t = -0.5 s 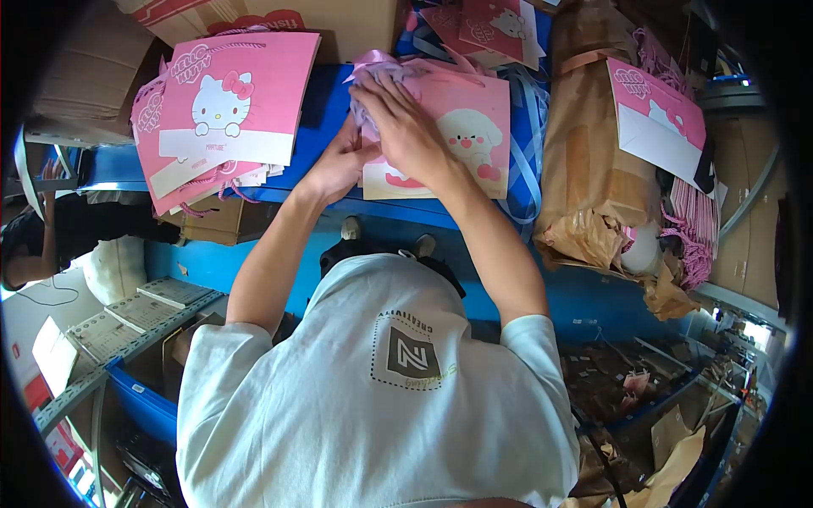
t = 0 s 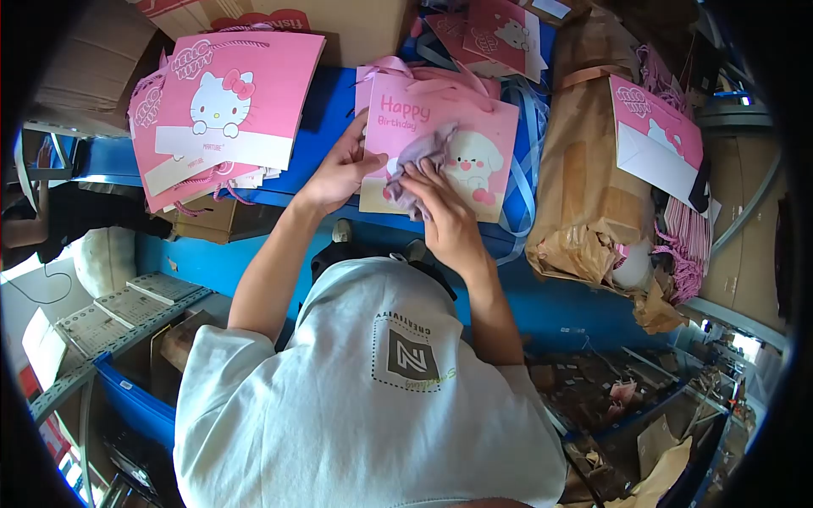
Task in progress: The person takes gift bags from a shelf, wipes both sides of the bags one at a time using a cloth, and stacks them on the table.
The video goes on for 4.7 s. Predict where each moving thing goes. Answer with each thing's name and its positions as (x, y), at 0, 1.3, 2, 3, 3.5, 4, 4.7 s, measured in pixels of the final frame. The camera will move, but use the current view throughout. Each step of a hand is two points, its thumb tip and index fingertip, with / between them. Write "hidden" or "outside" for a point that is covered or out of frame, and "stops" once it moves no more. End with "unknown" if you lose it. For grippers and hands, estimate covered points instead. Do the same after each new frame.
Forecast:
light purple cloth: (418, 169) (384, 96) (377, 152) (430, 182) (398, 186) (493, 176) (494, 115)
left hand: (382, 163)/(385, 111) (383, 160)/(388, 120) (371, 128)/(386, 111) (377, 122)/(389, 109) (379, 124)/(390, 111) (384, 131)/(387, 119) (391, 136)/(395, 118)
right hand: (422, 204)/(402, 178) (400, 123)/(387, 83) (388, 178)/(370, 160) (426, 214)/(417, 195) (402, 225)/(389, 205) (480, 205)/(489, 178) (474, 145)/(481, 119)

